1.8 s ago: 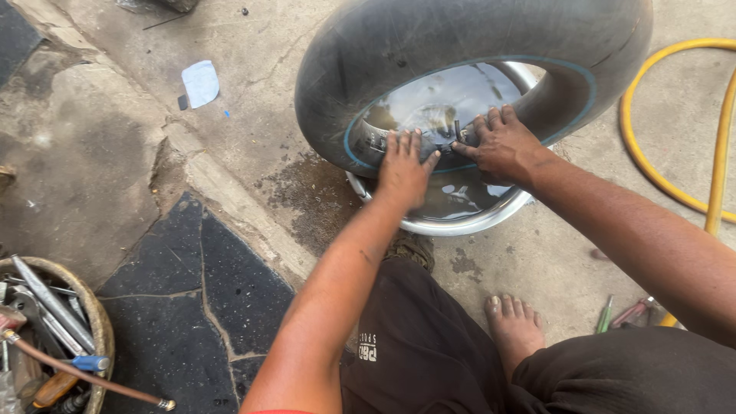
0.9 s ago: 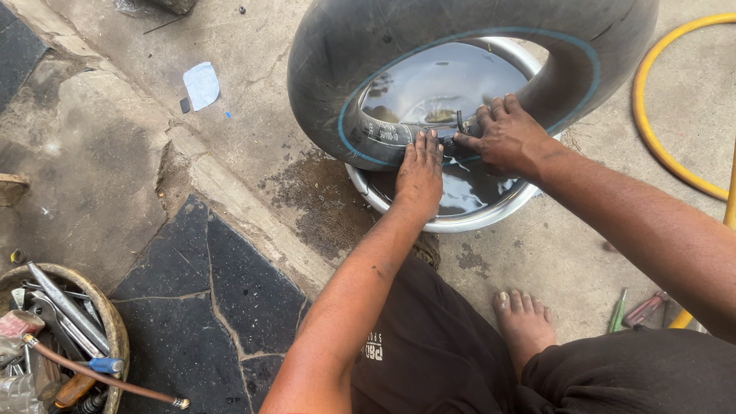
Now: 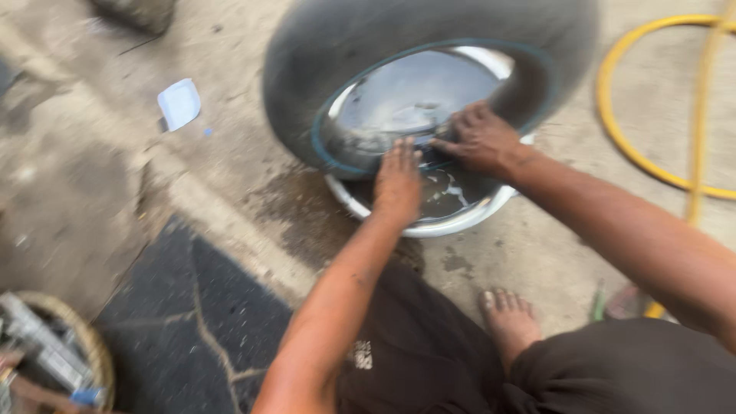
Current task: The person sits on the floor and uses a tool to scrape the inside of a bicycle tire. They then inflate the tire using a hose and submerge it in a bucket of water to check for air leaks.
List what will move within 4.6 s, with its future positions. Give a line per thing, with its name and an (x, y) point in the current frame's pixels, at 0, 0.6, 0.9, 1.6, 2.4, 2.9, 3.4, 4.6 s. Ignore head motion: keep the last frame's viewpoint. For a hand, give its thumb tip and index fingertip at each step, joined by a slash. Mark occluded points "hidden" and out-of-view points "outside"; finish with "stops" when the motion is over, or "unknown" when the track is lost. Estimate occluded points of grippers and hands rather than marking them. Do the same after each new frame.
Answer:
black rubber inner tube with blue stripe: (428, 38) (389, 24) (386, 38) outside outside (421, 15) (421, 15) (420, 26)
left hand: (412, 192)/(414, 148) (367, 158)/(365, 130) (386, 166)/(390, 118) (406, 166)/(391, 126) (400, 164)/(386, 131) (409, 159)/(387, 137) (410, 163)/(384, 138) (405, 157)/(387, 138)
right hand: (457, 152)/(432, 142) (449, 139)/(434, 128) (456, 148)/(441, 126) (448, 145)/(428, 135) (450, 151)/(434, 140) (445, 150)/(433, 140) (458, 160)/(431, 153) (442, 163)/(431, 149)

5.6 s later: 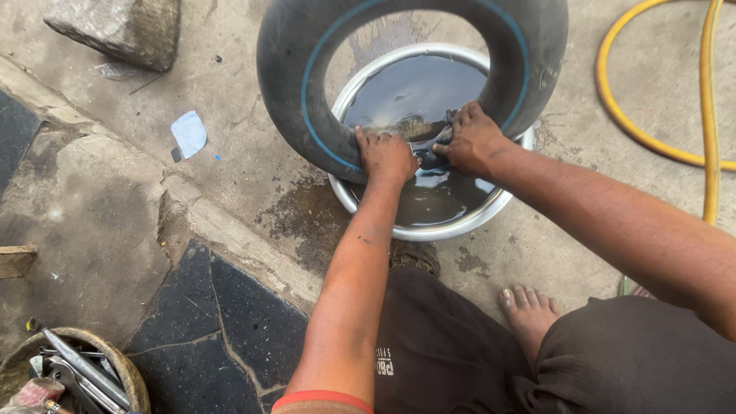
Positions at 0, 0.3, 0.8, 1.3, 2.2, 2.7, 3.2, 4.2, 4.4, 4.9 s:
black rubber inner tube with blue stripe: (412, 6) outside (410, 10) outside (417, 29) (422, 43) (431, 40) (431, 25) (434, 34) (436, 30)
left hand: (414, 160)/(395, 144) (415, 155)/(394, 139) (411, 152)/(395, 140) (419, 157)/(399, 144) (413, 166)/(387, 137) (398, 149)/(389, 136) (413, 159)/(391, 136) (409, 148)/(396, 133) (413, 162)/(399, 141) (407, 155)/(399, 140)
right hand: (446, 158)/(435, 147) (435, 152)/(437, 130) (446, 154)/(435, 141) (452, 152)/(433, 142) (480, 152)/(475, 126) (460, 165)/(446, 134) (461, 163)/(432, 148) (467, 166)/(436, 152) (467, 172)/(437, 155) (460, 174)/(437, 156)

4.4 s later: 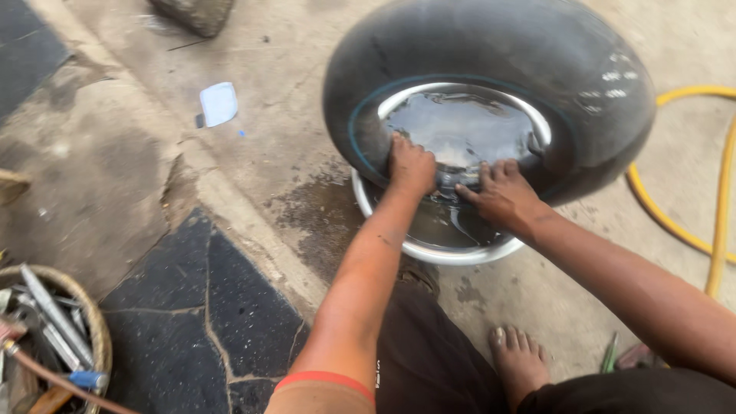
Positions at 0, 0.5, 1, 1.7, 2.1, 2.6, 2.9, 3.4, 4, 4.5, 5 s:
left hand: (431, 187)/(422, 162) (429, 178)/(423, 162) (428, 179)/(423, 163) (432, 197)/(424, 171) (437, 191)/(431, 167) (407, 166)/(407, 147) (422, 189)/(415, 157) (418, 186)/(414, 164) (419, 182)/(416, 162) (422, 188)/(419, 163) (418, 182)/(419, 166)
right hand: (484, 208)/(459, 186) (478, 209)/(458, 186) (478, 207)/(456, 188) (479, 199)/(467, 179) (466, 200)/(444, 183) (479, 192)/(460, 185) (488, 200)/(466, 186) (475, 201)/(456, 186) stops

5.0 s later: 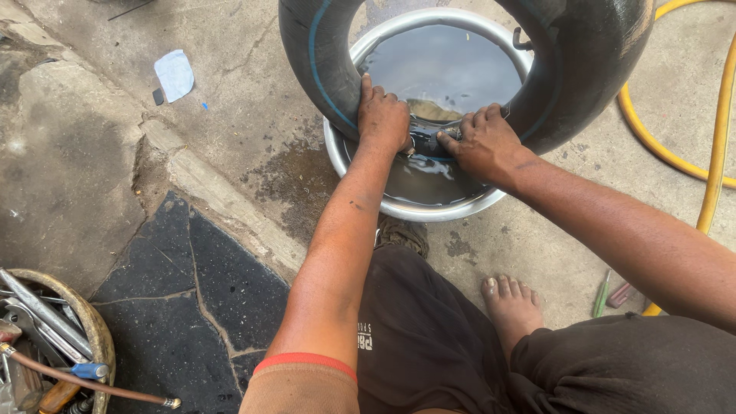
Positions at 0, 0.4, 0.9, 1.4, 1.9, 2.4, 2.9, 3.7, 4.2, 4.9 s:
black rubber inner tube with blue stripe: (458, 2) (458, 2) (458, 2) outside (455, 12) outside outside (457, 7) (458, 3) outside
left hand: (398, 136)/(397, 118) (404, 147)/(396, 119) (402, 142)/(396, 118) (404, 143)/(396, 117) (441, 160)/(432, 114) (402, 144)/(392, 100) (413, 145)/(399, 104) (415, 142)/(400, 100) stops
right hand: (459, 151)/(439, 134) (458, 153)/(440, 134) (458, 151)/(440, 134) (462, 148)/(439, 131) (471, 151)/(460, 131) (462, 150)/(442, 129) (460, 148)/(444, 128) (458, 152)/(438, 136) stops

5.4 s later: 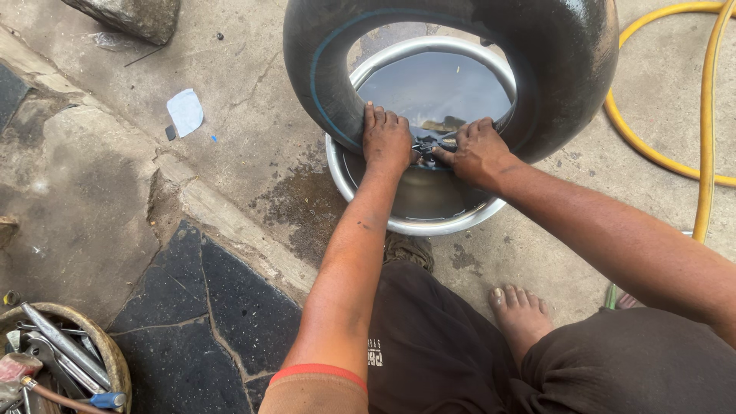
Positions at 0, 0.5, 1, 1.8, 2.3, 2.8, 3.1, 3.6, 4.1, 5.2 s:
black rubber inner tube with blue stripe: (449, 15) (448, 21) (470, 35) (449, 4) (444, 17) (447, 18) (446, 17) (448, 17) (448, 17) (451, 11)
left hand: (413, 156)/(397, 120) (420, 159)/(397, 120) (433, 171)/(419, 128) (387, 164)/(368, 132) (392, 154)/(386, 127) (396, 162)/(386, 131) (398, 161)/(390, 127) (398, 157)/(387, 128) (390, 145)/(388, 125) (401, 161)/(391, 128)
right hand: (452, 161)/(436, 151) (464, 159)/(434, 149) (499, 181)/(473, 159) (462, 175)/(442, 154) (461, 177)/(441, 153) (456, 179)/(433, 161) (453, 179)/(436, 160) (454, 176)/(434, 158) (452, 173)/(429, 161) (447, 170)/(428, 158)

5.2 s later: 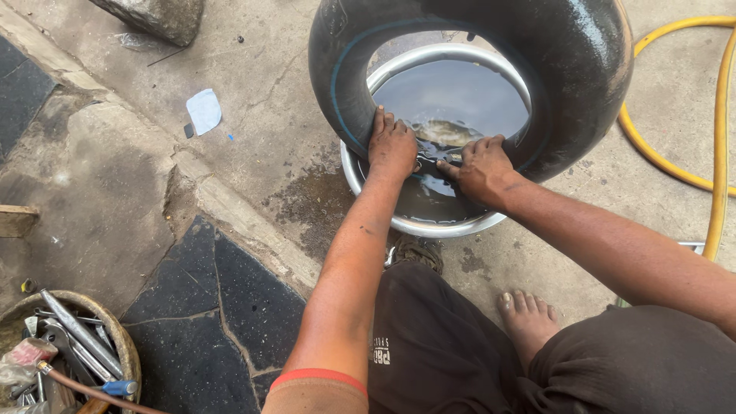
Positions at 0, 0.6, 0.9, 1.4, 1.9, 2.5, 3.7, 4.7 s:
black rubber inner tube with blue stripe: (467, 21) (465, 23) (466, 18) (466, 17) (465, 22) (465, 22) (459, 27) (456, 31)
left hand: (413, 165)/(403, 132) (411, 159)/(405, 136) (411, 159)/(407, 139) (417, 165)/(408, 141) (409, 149)/(408, 142) (410, 143)/(410, 134) (418, 160)/(408, 133) (419, 157)/(414, 129)
right hand: (458, 175)/(440, 162) (457, 179)/(439, 163) (459, 175)/(439, 162) (459, 176)/(439, 162) (457, 179)/(438, 162) (454, 179)/(437, 162) (463, 170)/(456, 155) (492, 174)/(474, 145)

